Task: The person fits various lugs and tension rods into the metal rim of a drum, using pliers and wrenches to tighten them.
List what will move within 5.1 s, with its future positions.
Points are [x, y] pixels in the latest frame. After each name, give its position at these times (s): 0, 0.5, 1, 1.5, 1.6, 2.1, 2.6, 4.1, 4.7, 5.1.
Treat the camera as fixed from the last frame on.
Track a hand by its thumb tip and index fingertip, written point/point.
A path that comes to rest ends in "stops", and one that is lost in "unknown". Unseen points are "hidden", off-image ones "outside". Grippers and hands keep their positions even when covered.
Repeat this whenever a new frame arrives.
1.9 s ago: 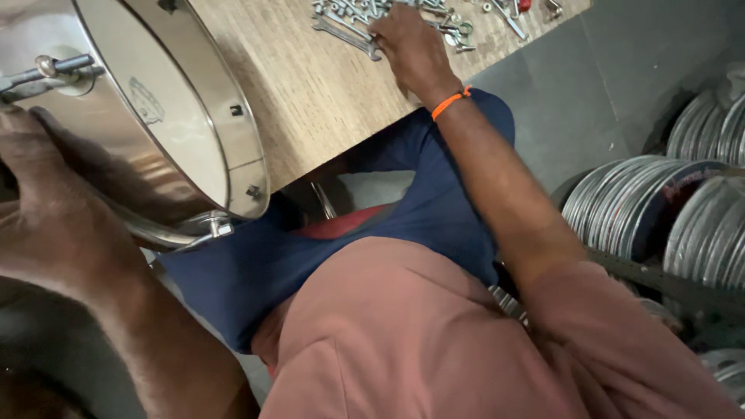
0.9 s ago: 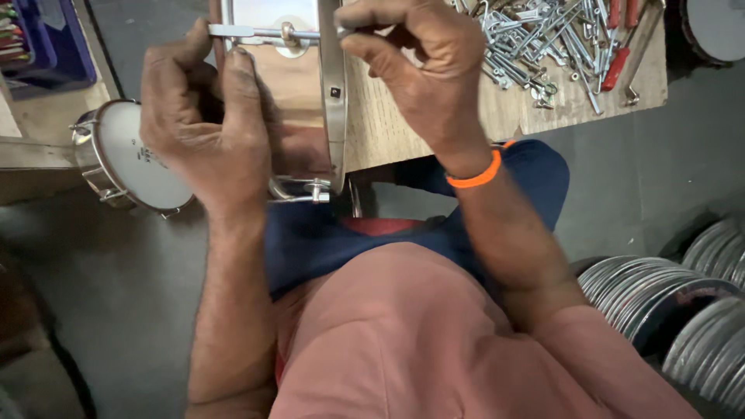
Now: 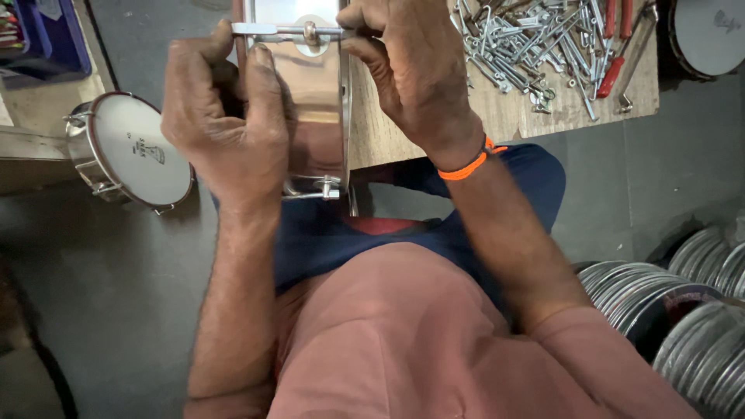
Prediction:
chrome snare drum: [297, 93] [297, 86] [301, 87] [297, 85] [295, 86] [294, 85] [293, 89] [302, 86] [309, 40] [324, 49]
small steel nut: [348, 33] [347, 33] [352, 41] [343, 42] [340, 48] [330, 46] [326, 47] [327, 54] [291, 45] [268, 39]
hooked steel tension rod: [286, 31] [289, 32] [296, 40] [289, 41] [289, 47] [283, 44] [284, 44] [294, 57] [276, 40] [257, 41]
left hand: [255, 53]/[238, 44] [256, 51]/[235, 44] [261, 63]/[242, 56] [257, 66]/[237, 55] [252, 65]/[235, 57] [251, 65]/[232, 59] [253, 64]/[238, 72] [261, 68]/[245, 66] [268, 62]/[259, 40] [241, 74]/[240, 67]
right hand: [347, 39]/[357, 9] [341, 38]/[352, 15] [366, 39]/[368, 13] [422, 58]/[358, 12] [423, 58]/[355, 20] [423, 46]/[348, 11] [407, 43]/[336, 10] [334, 75]/[343, 16] [344, 39]/[341, 14] [394, 72]/[406, 37]

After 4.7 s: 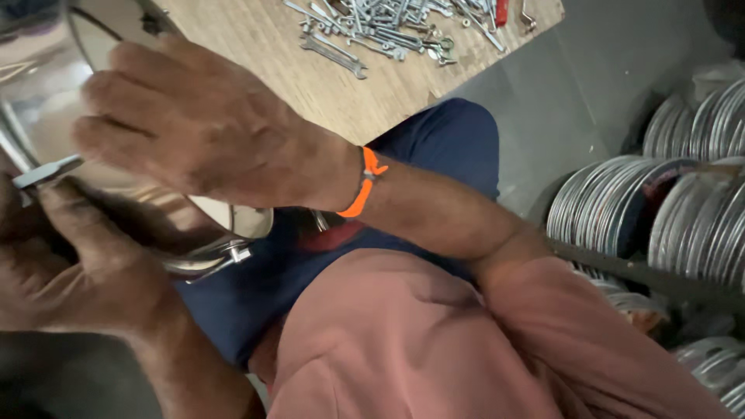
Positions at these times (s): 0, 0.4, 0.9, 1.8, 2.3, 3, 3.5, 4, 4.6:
chrome snare drum: [105, 145] [149, 132] [148, 128] [119, 142] [107, 188] [126, 214] [133, 222] [127, 237] [134, 227]
open-ended steel wrench: [334, 56] [334, 56] [334, 56] [336, 58] [334, 51] outside outside [49, 169] outside
small steel nut: [97, 154] [74, 156] [80, 157] [82, 136] [84, 121] [87, 148] [48, 207] [156, 172] [68, 238]
hooked steel tension rod: [64, 166] [61, 165] [63, 166] [77, 147] [47, 135] [56, 161] [71, 174] [96, 212] [105, 200]
left hand: [68, 192]/[44, 177] [58, 208]/[61, 198] [63, 210]/[64, 202] [59, 189]/[27, 183] [34, 171]/outside [78, 210]/outside [100, 222]/[11, 212] [113, 245]/[27, 234] [123, 243]/[35, 240]
right hand: [127, 138]/[95, 123] [218, 132]/[203, 97] [433, 54]/[434, 41] [361, 81]/[369, 65] [367, 31]/[363, 26] [157, 216]/[183, 177] [162, 234]/[137, 257] [60, 34]/[81, 63] [144, 270]/[153, 297]

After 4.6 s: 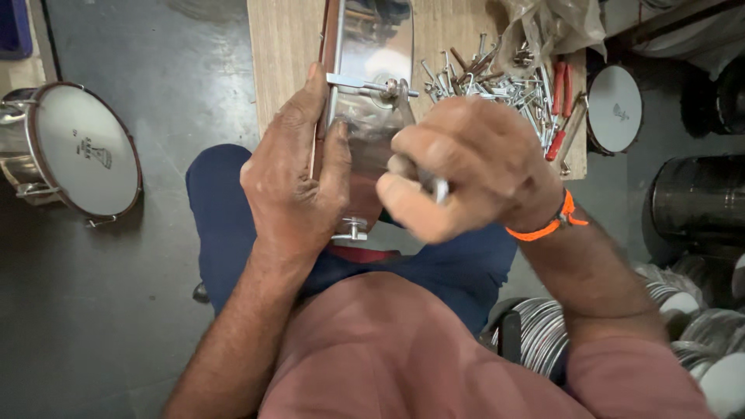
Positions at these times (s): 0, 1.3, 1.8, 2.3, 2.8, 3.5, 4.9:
chrome snare drum: [367, 116] [367, 123] [372, 119] [357, 111] [356, 103] [375, 113] [396, 130]
open-ended steel wrench: [419, 140] [466, 33] [425, 144] [509, 58] [517, 99] [527, 154] [529, 108]
small steel nut: [400, 90] [397, 98] [409, 91] [391, 72] [369, 155] [369, 219] [372, 235]
hooked steel tension rod: [370, 86] [370, 92] [378, 84] [362, 66] [342, 152] [351, 218] [356, 232]
left hand: [334, 123]/[312, 78] [331, 129]/[308, 79] [343, 122]/[322, 74] [329, 111]/[302, 53] [312, 189]/[305, 163] [355, 109]/[324, 56] [366, 118]/[352, 81]
right hand: [415, 142]/[410, 163] outside [413, 154]/[407, 188] [501, 53]/[493, 54] [360, 217]/[368, 196] [519, 136]/[548, 104] [580, 78]/[560, 87]

